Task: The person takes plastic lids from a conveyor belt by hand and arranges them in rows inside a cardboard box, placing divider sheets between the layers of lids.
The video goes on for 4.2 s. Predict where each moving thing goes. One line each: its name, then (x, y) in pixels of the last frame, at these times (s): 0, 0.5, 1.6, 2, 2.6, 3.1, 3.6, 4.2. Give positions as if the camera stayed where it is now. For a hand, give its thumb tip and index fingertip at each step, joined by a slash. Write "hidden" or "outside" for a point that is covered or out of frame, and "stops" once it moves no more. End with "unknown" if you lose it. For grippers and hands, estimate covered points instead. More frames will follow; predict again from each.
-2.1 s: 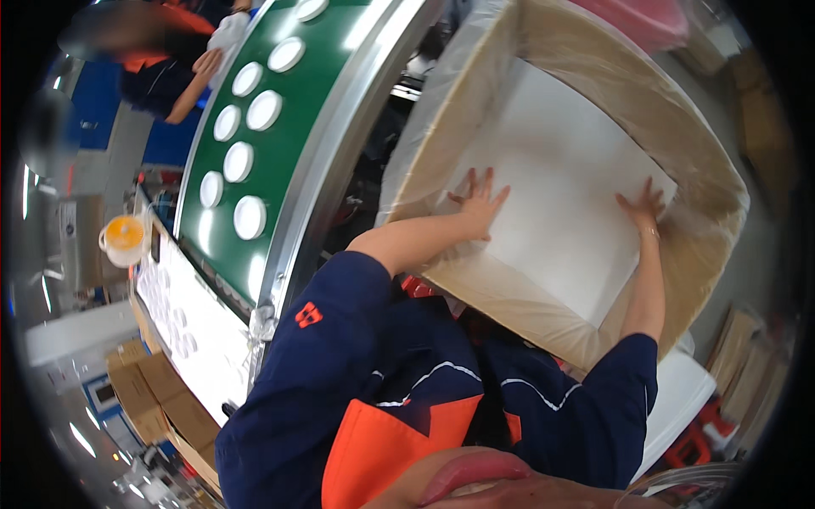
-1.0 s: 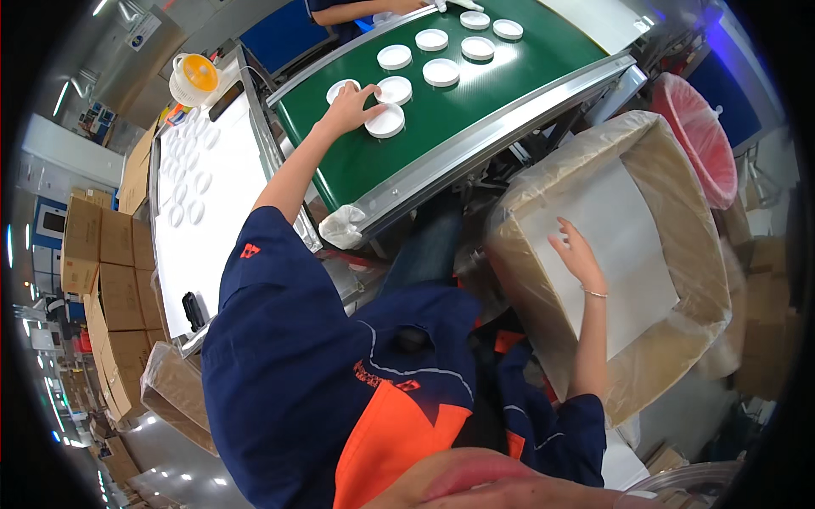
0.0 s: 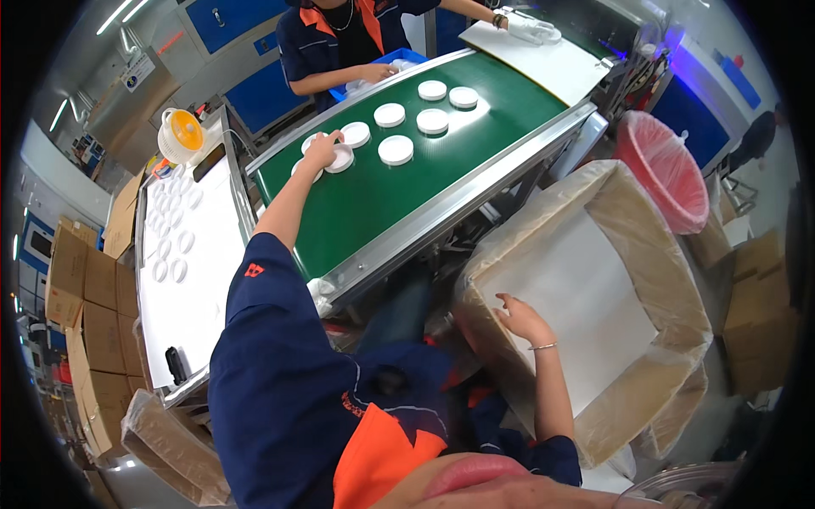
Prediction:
first bunch of four white lids: (331, 150) (329, 165) (558, 285) (572, 270) (507, 303) (509, 303) (515, 307) (517, 319)
second bunch of four white lids: (415, 121) (415, 121) (415, 121) (415, 121) (415, 121) (415, 121) (385, 136) (391, 114)
left hand: (331, 152)/(342, 139) (328, 168)/(334, 156) (537, 262)/(566, 264) (586, 273)/(594, 257) (518, 305)/(522, 304) (372, 154)/(374, 130) (383, 148)/(394, 134) (377, 122)/(373, 115)
right hand: (496, 311)/(500, 296) (497, 311)/(503, 292) (532, 336)/(533, 324) (532, 337)/(537, 326) (536, 335)/(544, 322) (522, 312)/(529, 292) (508, 312)/(506, 287) (550, 331)/(557, 318)

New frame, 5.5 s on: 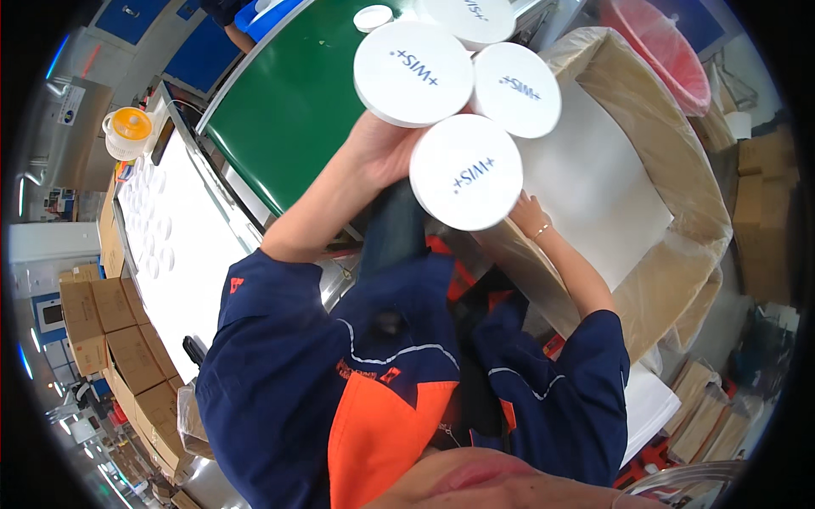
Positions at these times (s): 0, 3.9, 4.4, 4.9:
second bunch of four white lids: (463, 99) (533, 273) (523, 279) (528, 211)
right hand: (509, 216)/(494, 192) (574, 156)/(555, 115) (605, 129)/(560, 113) (609, 172)/(600, 185)

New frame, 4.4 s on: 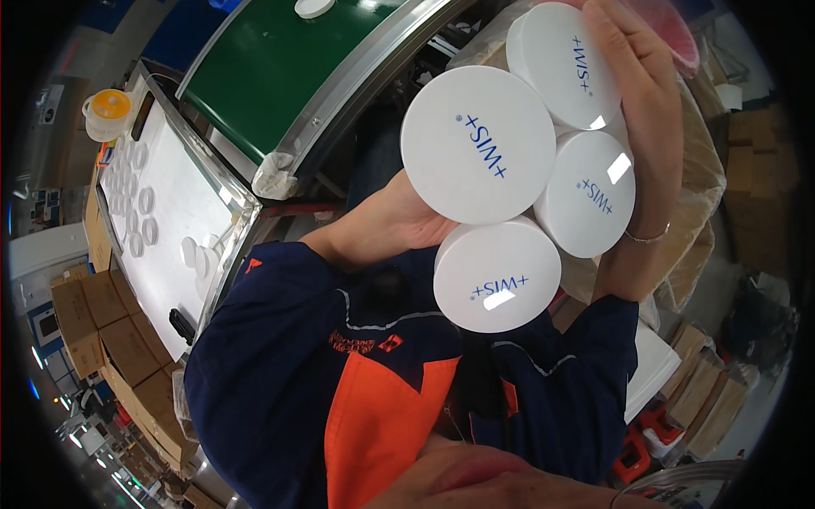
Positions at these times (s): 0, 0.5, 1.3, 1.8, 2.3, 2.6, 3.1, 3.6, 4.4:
second bunch of four white lids: (525, 171) (521, 121) (545, 113) (534, 128) (533, 141) (533, 141) (533, 141) hidden hidden
pair of white lids: hidden hidden outside outside (303, 13) outside outside (503, 57) (616, 164)
right hand: (589, 10)/(545, 3) (600, 105)/(592, 119) (593, 166)/(595, 175) (574, 167)/(578, 160) (570, 161)/(573, 151) (583, 230)/(586, 225) (558, 238)/(559, 239) (542, 159)/(550, 139) (624, 158)/(608, 139)

